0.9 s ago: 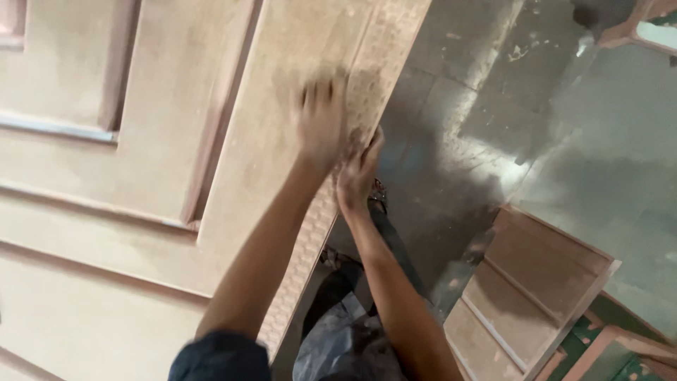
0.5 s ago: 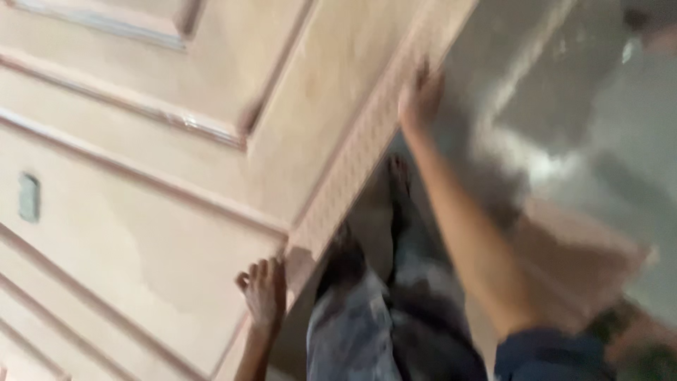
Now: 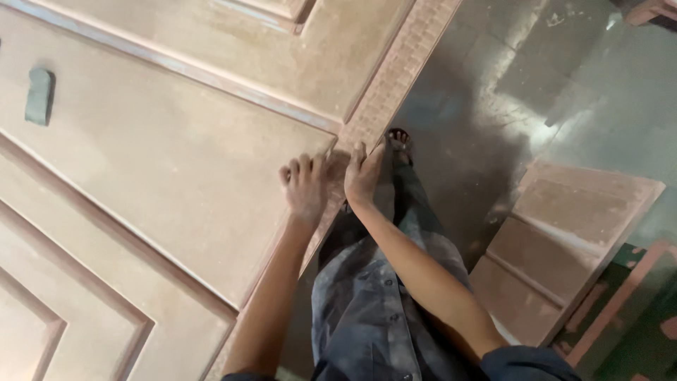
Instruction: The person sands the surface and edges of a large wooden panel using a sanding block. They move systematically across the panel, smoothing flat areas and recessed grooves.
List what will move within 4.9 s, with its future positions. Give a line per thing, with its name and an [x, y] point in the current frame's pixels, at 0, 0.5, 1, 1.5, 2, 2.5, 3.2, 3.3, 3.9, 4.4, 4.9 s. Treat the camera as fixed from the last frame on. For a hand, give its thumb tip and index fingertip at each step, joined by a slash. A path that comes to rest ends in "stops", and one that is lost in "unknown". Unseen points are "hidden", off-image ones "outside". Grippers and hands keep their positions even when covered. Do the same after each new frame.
small gray sanding block: [327, 155] [319, 179] [310, 187] [269, 269] [268, 271] [240, 329] [238, 321] [216, 367] outside outside outside
left hand: [318, 182]/[316, 169] [319, 190]/[316, 177] [323, 197]/[321, 176] [271, 273]/[268, 260] [268, 290]/[267, 270] [234, 344]/[229, 332] [231, 348]/[225, 332] [215, 377]/[209, 361] outside outside outside
right hand: [370, 137]/[386, 125] [355, 156]/[377, 142] [354, 158]/[380, 146] [336, 189]/[366, 177] [336, 196]/[358, 184] [323, 217]/[357, 204] [279, 296]/[310, 279] [272, 304]/[304, 287] [259, 333]/[286, 310] [260, 338]/[292, 319] [250, 354]/[282, 336]

